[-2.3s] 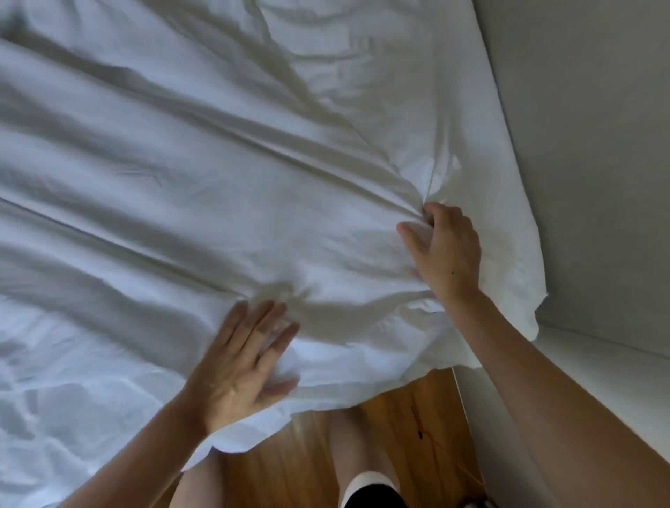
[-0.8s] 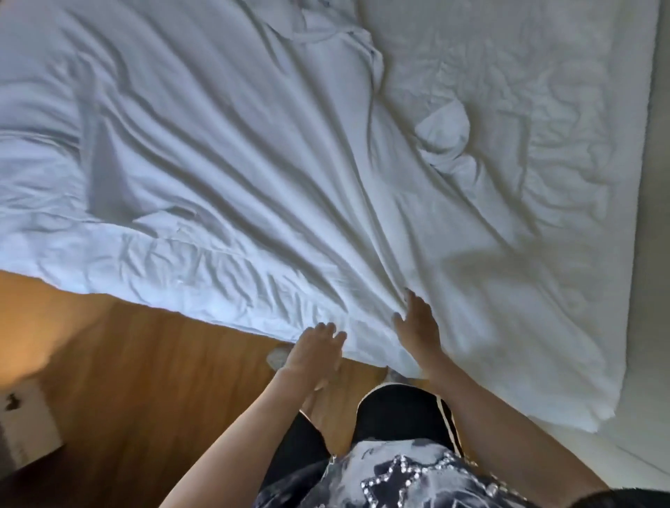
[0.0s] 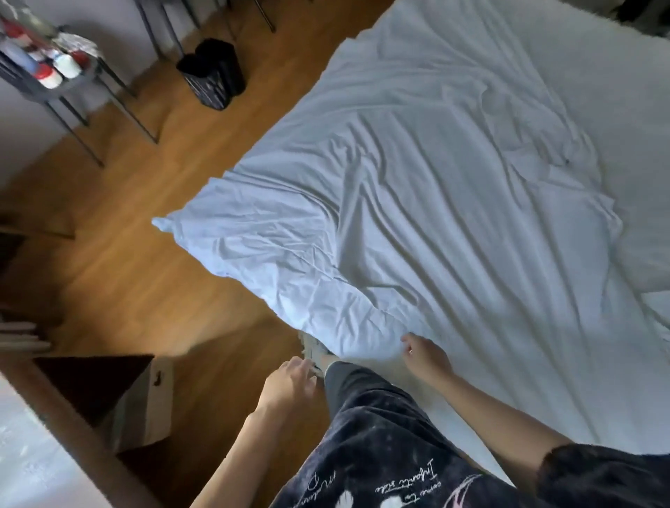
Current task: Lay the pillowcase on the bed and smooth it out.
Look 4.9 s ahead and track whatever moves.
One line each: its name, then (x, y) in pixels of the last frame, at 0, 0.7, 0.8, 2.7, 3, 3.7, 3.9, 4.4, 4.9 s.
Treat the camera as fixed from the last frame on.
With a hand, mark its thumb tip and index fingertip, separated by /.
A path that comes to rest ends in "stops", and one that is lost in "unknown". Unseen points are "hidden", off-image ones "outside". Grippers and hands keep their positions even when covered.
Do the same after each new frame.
white duvet cover sheet: (429, 209) (429, 209) (371, 243) hidden (337, 246) (346, 243) (349, 245) (378, 243) (424, 209)
left hand: (313, 373)/(314, 363) (287, 252)/(296, 251) (292, 253)/(300, 252) unknown
right hand: (405, 347)/(402, 336) (358, 270)/(359, 258) (364, 273)/(367, 263) unknown

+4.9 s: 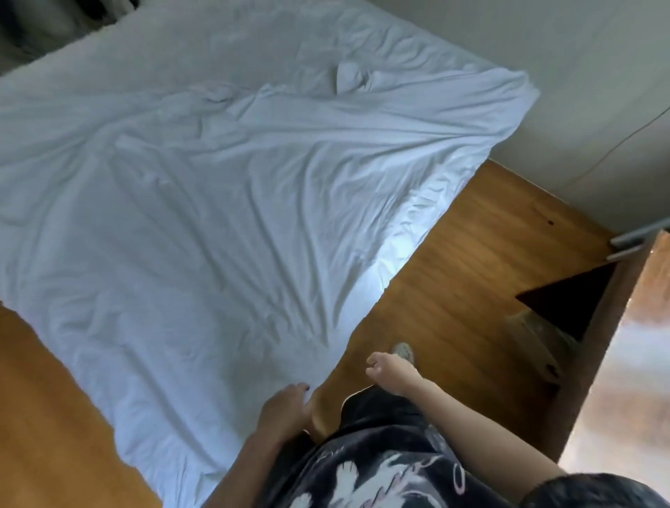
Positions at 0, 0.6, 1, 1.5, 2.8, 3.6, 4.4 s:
white duvet cover sheet: (220, 230) (220, 230) (220, 230) (368, 162) (356, 202) (347, 223) (304, 162)
left hand: (315, 395)/(311, 384) (429, 241)/(422, 235) (432, 189)/(431, 193) (415, 219)/(404, 204) (392, 248)/(384, 245) (394, 256)/(391, 246) (331, 165)/(318, 168)
right hand: (370, 369)/(369, 363) (504, 231)/(495, 232) (477, 165)/(470, 172) (443, 173)/(427, 170) (439, 205)/(435, 207) (418, 231)/(417, 230) (350, 148)/(339, 147)

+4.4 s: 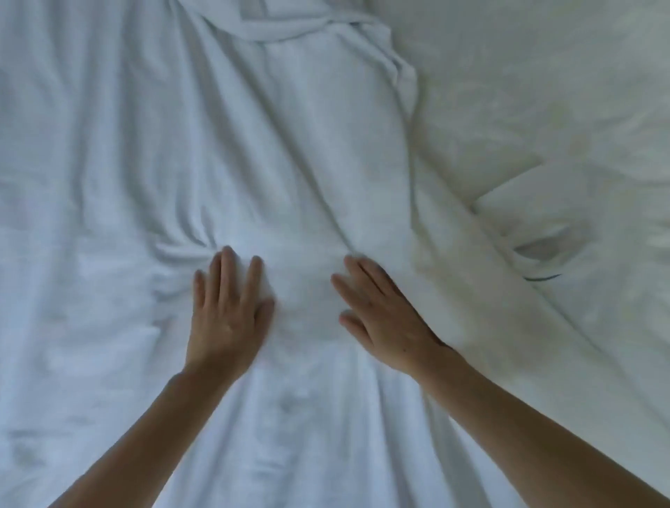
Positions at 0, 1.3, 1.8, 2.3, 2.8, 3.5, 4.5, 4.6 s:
white duvet cover sheet: (230, 230) (425, 211) (432, 249) (445, 275) (412, 249) (400, 249) (351, 213) (351, 204)
left hand: (265, 298)/(250, 266) (397, 172)/(380, 134) (439, 265)/(399, 231) (446, 375)/(420, 329) (447, 285)/(414, 253) (446, 266)/(427, 225) (378, 197)/(355, 163) (374, 198)/(353, 164)
right hand: (345, 314)/(340, 281) outside (490, 282)/(537, 254) (477, 359)/(486, 322) (467, 249)/(513, 219) (494, 222)/(506, 213) (495, 87)/(541, 46) (496, 98)/(546, 55)

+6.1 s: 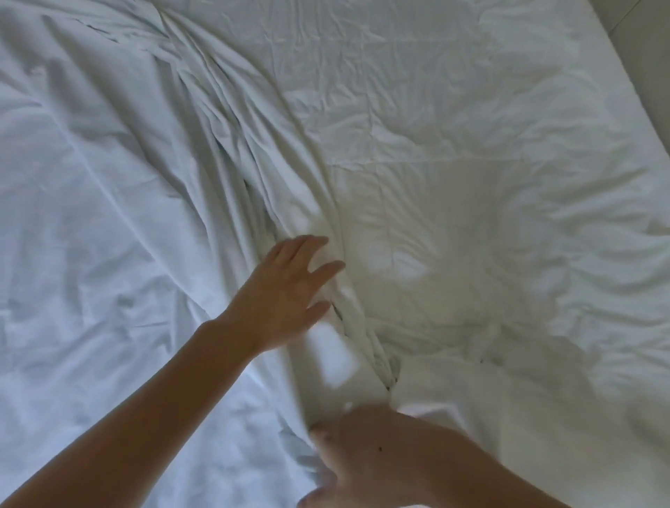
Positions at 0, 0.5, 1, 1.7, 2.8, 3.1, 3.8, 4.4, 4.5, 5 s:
white duvet cover sheet: (188, 293) (213, 307) (318, 245) (364, 251) (445, 419) (447, 430) (522, 458) (564, 500) (562, 499) (539, 495)
left hand: (327, 300)/(327, 275) (315, 313)/(295, 280) (310, 264)/(302, 232) (400, 303)/(374, 292) outside/(463, 488) outside (559, 440)/(556, 448) (518, 452)/(500, 451) (512, 450)/(491, 446) (530, 467)/(526, 462)
right hand: (272, 497)/(327, 474) (306, 328)/(324, 316) (511, 56)/(564, 26) (454, 300)/(460, 260) outside outside outside outside outside outside

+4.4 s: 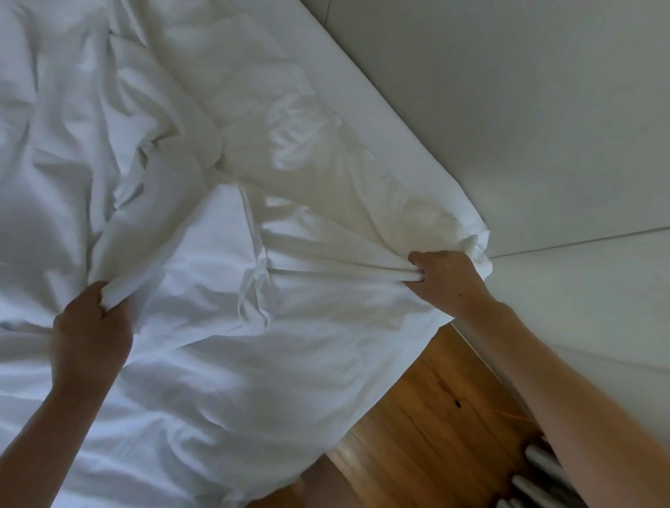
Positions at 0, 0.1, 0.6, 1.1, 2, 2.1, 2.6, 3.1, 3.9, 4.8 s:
white duvet cover sheet: (167, 304) (173, 304) (147, 315) outside outside (10, 245) outside outside outside outside
left hand: (120, 294)/(127, 302) (124, 295)/(129, 303) (129, 299)/(133, 297) (44, 332)/(64, 295) outside outside outside outside outside outside
right hand: (402, 276)/(412, 274) (419, 282)/(436, 268) (445, 250)/(441, 218) (98, 358)/(53, 248) (155, 72)/(177, 83) (212, 52)/(228, 60) outside outside outside outside

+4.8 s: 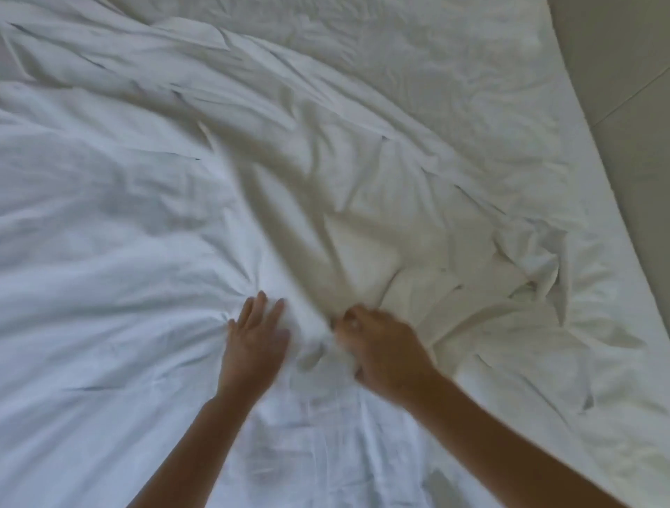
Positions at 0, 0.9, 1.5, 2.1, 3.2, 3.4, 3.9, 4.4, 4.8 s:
white duvet cover sheet: (262, 272) (28, 275) stops
left hand: (284, 332)/(279, 319) outside unknown
right hand: (361, 376)/(338, 337) outside unknown

